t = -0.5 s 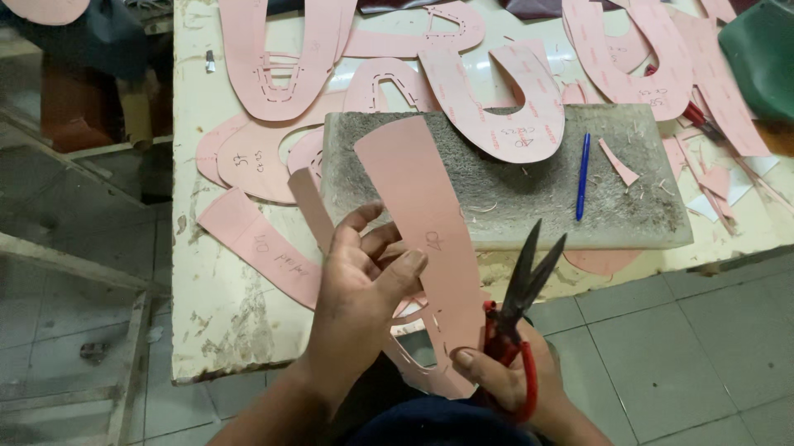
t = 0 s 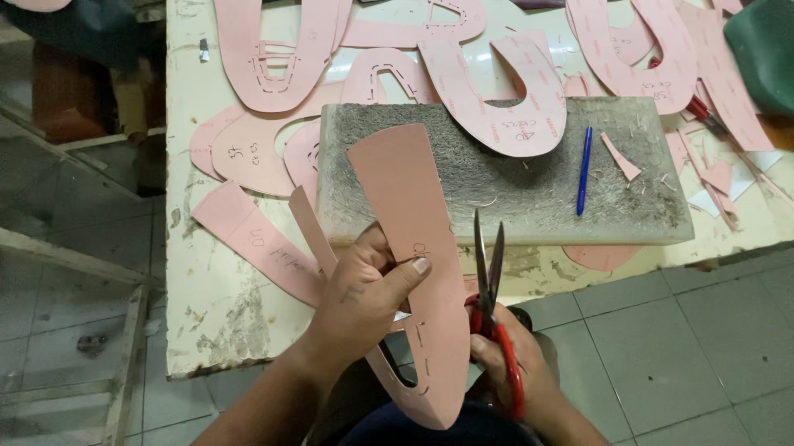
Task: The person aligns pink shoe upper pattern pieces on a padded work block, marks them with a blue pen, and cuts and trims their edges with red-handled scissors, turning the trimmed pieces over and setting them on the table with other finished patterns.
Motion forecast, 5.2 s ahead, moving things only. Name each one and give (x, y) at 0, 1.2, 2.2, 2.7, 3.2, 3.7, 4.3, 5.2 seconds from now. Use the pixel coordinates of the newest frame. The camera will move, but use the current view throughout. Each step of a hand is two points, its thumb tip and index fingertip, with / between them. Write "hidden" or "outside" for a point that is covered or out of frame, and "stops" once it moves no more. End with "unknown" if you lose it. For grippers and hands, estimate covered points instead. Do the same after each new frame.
pink shoe upper pattern marked 40: (429, 275) (435, 281) (443, 289) (447, 294) (446, 289) (452, 301) (451, 299) (453, 314)
red-handled scissors: (489, 315) (479, 318) (482, 320) (483, 316) (484, 313) (488, 315) (488, 314) (482, 282)
left hand: (425, 264)/(433, 247) (428, 266)/(434, 236) (430, 273)/(436, 258) (436, 282)/(448, 265) (432, 269)/(441, 256) (440, 277)/(450, 271) (438, 274)/(446, 267) (433, 253)/(429, 213)
right hand: (473, 337)/(463, 305) (464, 353)/(465, 340) (467, 350)/(461, 329) (462, 342)/(458, 319) (465, 339)/(461, 320) (465, 342)/(461, 312) (467, 343)/(464, 321) (466, 311)/(460, 290)

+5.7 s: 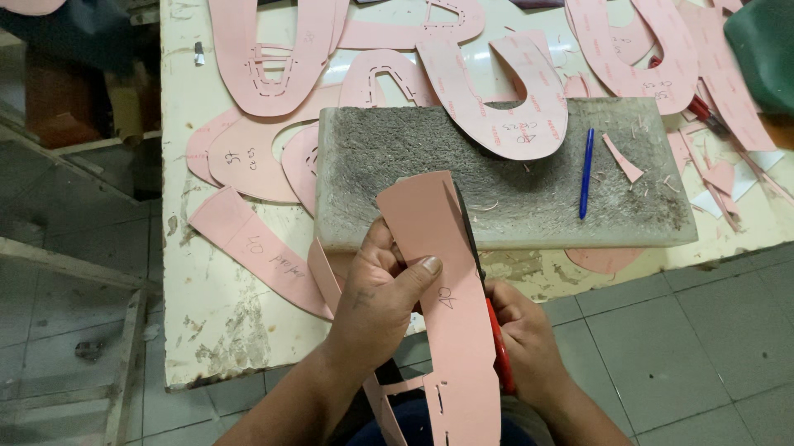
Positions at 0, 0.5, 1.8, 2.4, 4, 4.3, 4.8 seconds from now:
pink shoe upper pattern marked 40: (454, 320) (450, 318) (430, 257) (516, 152) stops
red-handled scissors: (484, 287) (481, 278) (527, 279) (604, 164) (597, 237) (610, 181) (600, 167)
left hand: (435, 259)/(434, 222) (432, 246)/(391, 169) (383, 221)/(293, 152) (465, 389)/(477, 385) unknown
right hand: (470, 321)/(463, 301) (467, 302)/(462, 289) (493, 316)/(502, 303) (574, 201)/(607, 193) (585, 255)/(599, 246) (599, 218)/(624, 210) (593, 205)/(624, 199)

